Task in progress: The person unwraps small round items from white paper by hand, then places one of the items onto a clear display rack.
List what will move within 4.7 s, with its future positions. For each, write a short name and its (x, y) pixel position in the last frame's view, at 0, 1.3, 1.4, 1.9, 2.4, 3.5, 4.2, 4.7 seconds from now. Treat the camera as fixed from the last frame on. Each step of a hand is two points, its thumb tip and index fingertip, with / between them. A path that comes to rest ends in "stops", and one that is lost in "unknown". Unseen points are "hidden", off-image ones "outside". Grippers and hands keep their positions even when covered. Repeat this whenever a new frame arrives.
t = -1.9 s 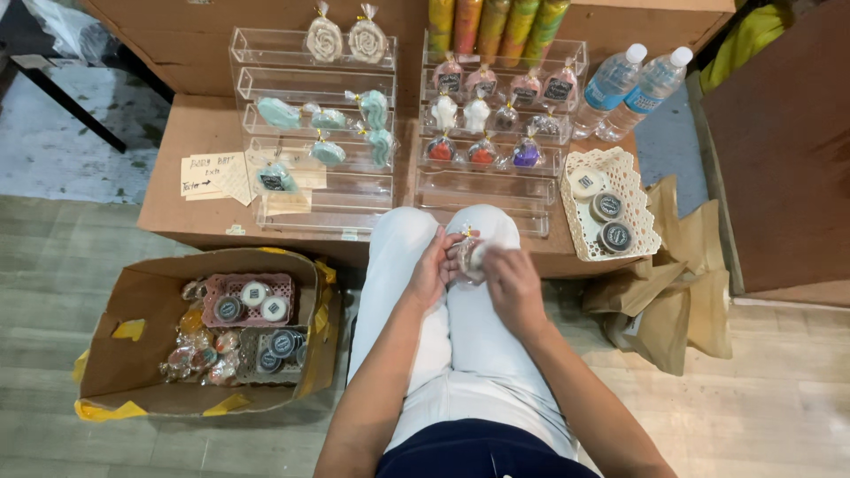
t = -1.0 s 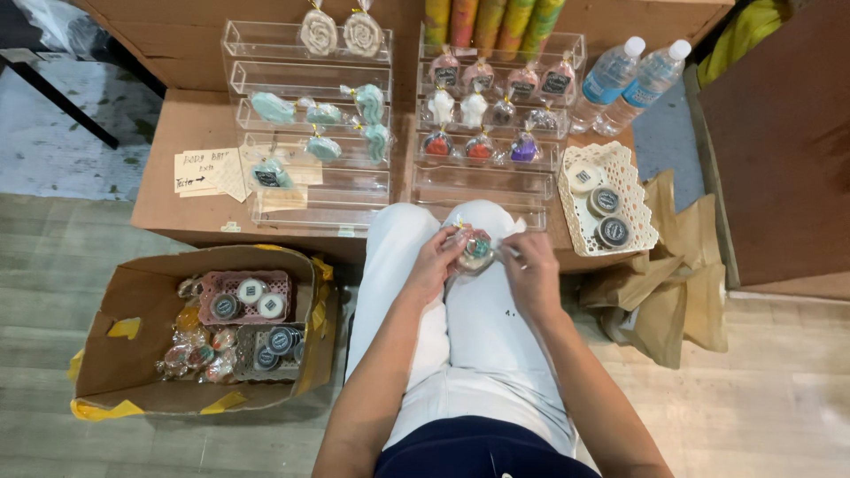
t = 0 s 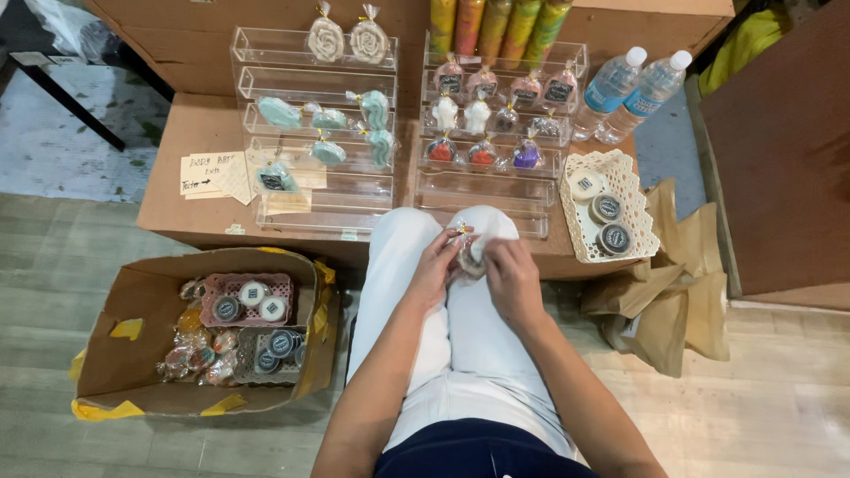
white tissue paper: (482, 247) (469, 277) (486, 261) (467, 244) (518, 259) (498, 250) (457, 241) (457, 227)
left hand: (466, 240)/(472, 233) (438, 228)/(471, 239) (438, 228)/(473, 238) (483, 259)/(475, 240) (481, 262)/(476, 242) (472, 243)/(468, 235) (458, 237)/(466, 230) (452, 240)/(452, 234)
right hand: (487, 263)/(484, 262) (471, 316)/(468, 315) (483, 301)/(470, 294) (484, 257)/(472, 245) (516, 269)/(512, 255) (502, 247)/(512, 228) (478, 255)/(482, 244) (482, 255)/(482, 235)

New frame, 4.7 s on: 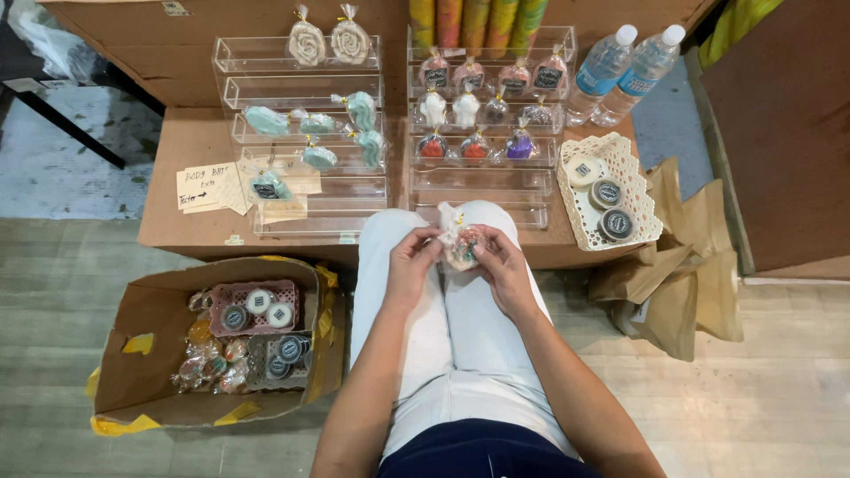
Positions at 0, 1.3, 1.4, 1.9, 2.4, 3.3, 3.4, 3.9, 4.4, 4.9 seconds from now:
wrapped round soap with red and green center: (464, 248) (482, 242) (484, 243) (469, 239) (464, 241) (459, 251) (460, 257) (445, 263) (426, 253) (436, 261)
white tissue paper: (448, 226) (453, 243) (452, 242) (453, 236) (453, 231) (450, 240) (452, 241) (464, 247) (456, 250) (456, 262)
left hand: (444, 239)/(443, 233) (460, 258)/(450, 243) (454, 257)/(445, 244) (462, 256)/(456, 233) (459, 245)/(459, 227) (471, 259)/(456, 236) (469, 260)/(457, 238) (454, 263)/(446, 244) (428, 248)/(424, 233) (441, 254)/(439, 241)
right hand: (475, 252)/(475, 231) (482, 250)/(493, 232) (487, 248)/(497, 232) (475, 255)/(481, 221) (476, 254)/(476, 224) (468, 263)/(469, 232) (480, 253)/(473, 230) (482, 254)/(472, 245) (470, 263)/(464, 245) (466, 263)/(455, 242)

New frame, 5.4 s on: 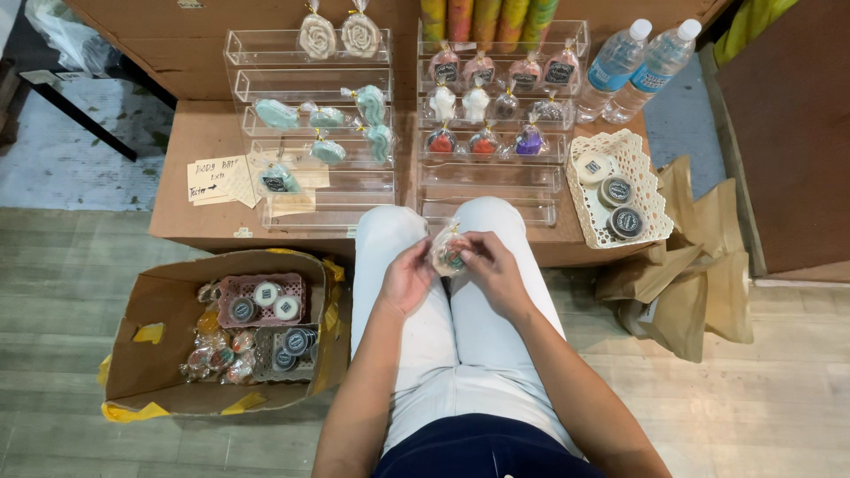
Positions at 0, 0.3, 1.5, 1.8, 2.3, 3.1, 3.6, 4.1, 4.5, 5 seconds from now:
white tissue paper: (436, 260) (440, 266) (430, 252) (420, 244) (440, 238) (442, 253) (479, 234) (457, 244) (461, 250) (465, 262)
left hand: (427, 244)/(446, 232) (446, 259)/(454, 237) (441, 243)/(431, 229) (413, 232)/(412, 226) (440, 246)/(441, 232) (467, 262)/(458, 240) (458, 255)/(449, 237) (459, 259)/(446, 237) (442, 241)/(437, 229) (456, 250)/(449, 231)
right hand: (460, 260)/(458, 242) (473, 251)/(468, 238) (468, 252)/(475, 224) (474, 250)/(478, 225) (476, 250)/(479, 225) (476, 243)/(465, 234) (500, 237)/(490, 235) (472, 250)/(466, 241) (460, 264)/(463, 254) (475, 251)/(467, 238)

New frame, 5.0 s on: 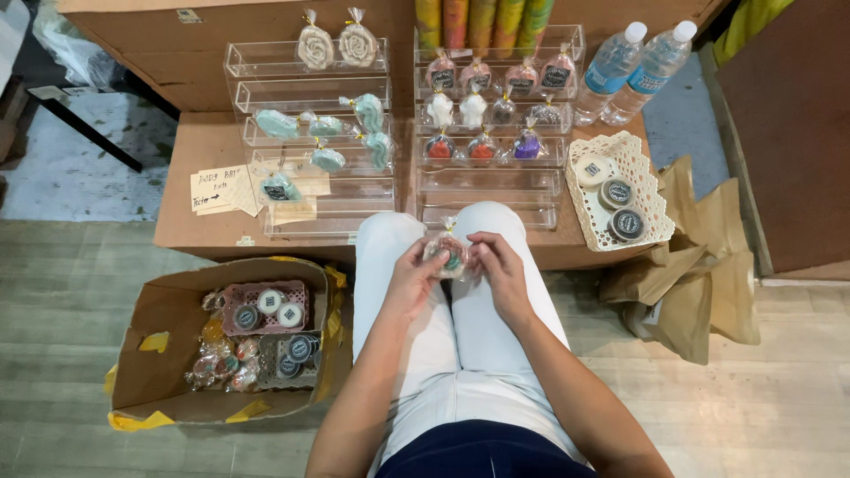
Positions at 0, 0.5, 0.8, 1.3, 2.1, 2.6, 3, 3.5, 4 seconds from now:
wrapped round soap with red and green center: (448, 256) (452, 236) (420, 212) (402, 196) (428, 147) (451, 175) (457, 178) (429, 191) (421, 172)
white tissue paper: (466, 266) (426, 243) (397, 214) (379, 191) (400, 176) (433, 186) (422, 181) (399, 181) (400, 187)
left hand: (456, 253)/(450, 235) (413, 227)/(433, 220) (363, 205)/(411, 193) (341, 188)/(380, 174) (389, 167)/(407, 160) (418, 172)/(441, 159) (436, 196)/(429, 175) (403, 194)/(401, 181) (411, 204)/(410, 186)
right hand: (476, 254)/(468, 241) (457, 249)/(458, 229) (430, 225)/(429, 200) (413, 202)/(415, 182) (437, 157)/(442, 137) (464, 182)/(464, 155) (473, 188)/(474, 159) (445, 199)/(445, 173) (435, 187)/(444, 158)

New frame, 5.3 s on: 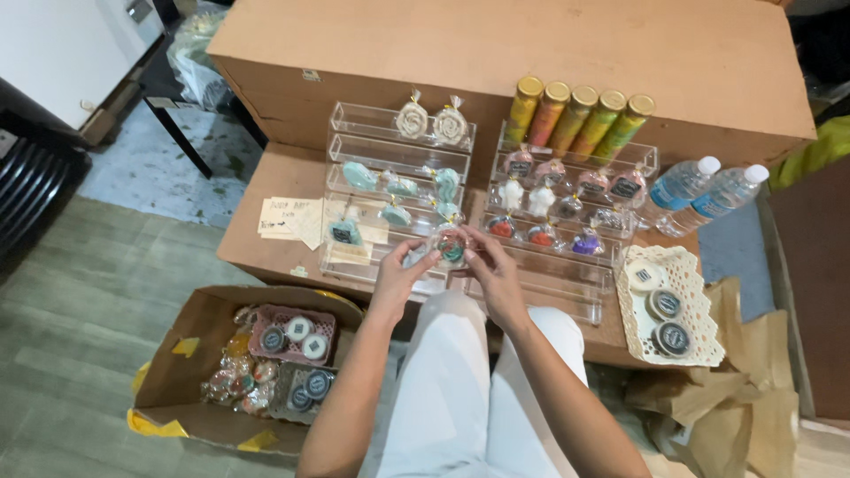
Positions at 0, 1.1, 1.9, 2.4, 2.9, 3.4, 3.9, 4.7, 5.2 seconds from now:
wrapped round soap with red and green center: (450, 247) (375, 111) (361, 118) stops
white tissue paper: (421, 254) (351, 108) (343, 116) (338, 112) (340, 115) (316, 239) (324, 325) (294, 305) (289, 300)
left hand: (444, 258)/(432, 248) (371, 113)/(366, 97) (361, 116)/(351, 112) (361, 110)/(346, 107) (354, 108)/(337, 97) (312, 232)/(314, 231) (285, 329)/(276, 329) (252, 322)/(254, 321) (251, 319)/(249, 319)
right hand: (466, 257)/(466, 231) (385, 138)/(382, 97) (366, 144)/(367, 111) (360, 142)/(365, 111) (365, 146)/(369, 107) (318, 241)/(317, 236) (328, 320)/(319, 318) (303, 310)/(300, 306) (297, 301)/(293, 299)

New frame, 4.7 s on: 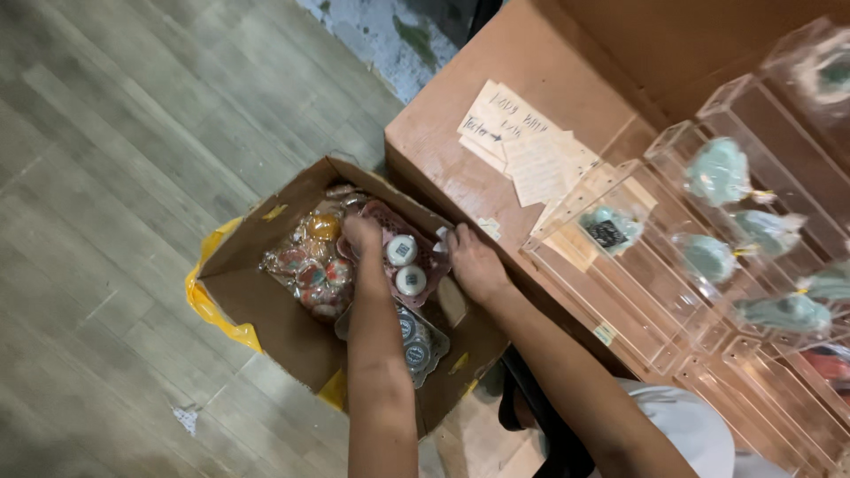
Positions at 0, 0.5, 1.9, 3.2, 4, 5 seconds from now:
white tissue paper: (444, 240) (434, 224) (430, 218) (621, 394) outside outside
bunch of wrapped round soaps: (345, 199) (338, 196) (341, 198) (553, 355) outside outside
left hand: (366, 215)/(365, 212) (360, 204)/(354, 200) (361, 207)/(352, 202) (587, 383)/(558, 337) outside outside
right hand: (453, 255)/(450, 246) (445, 234)/(439, 226) (445, 235)/(441, 232) (637, 417)/(614, 394) outside outside

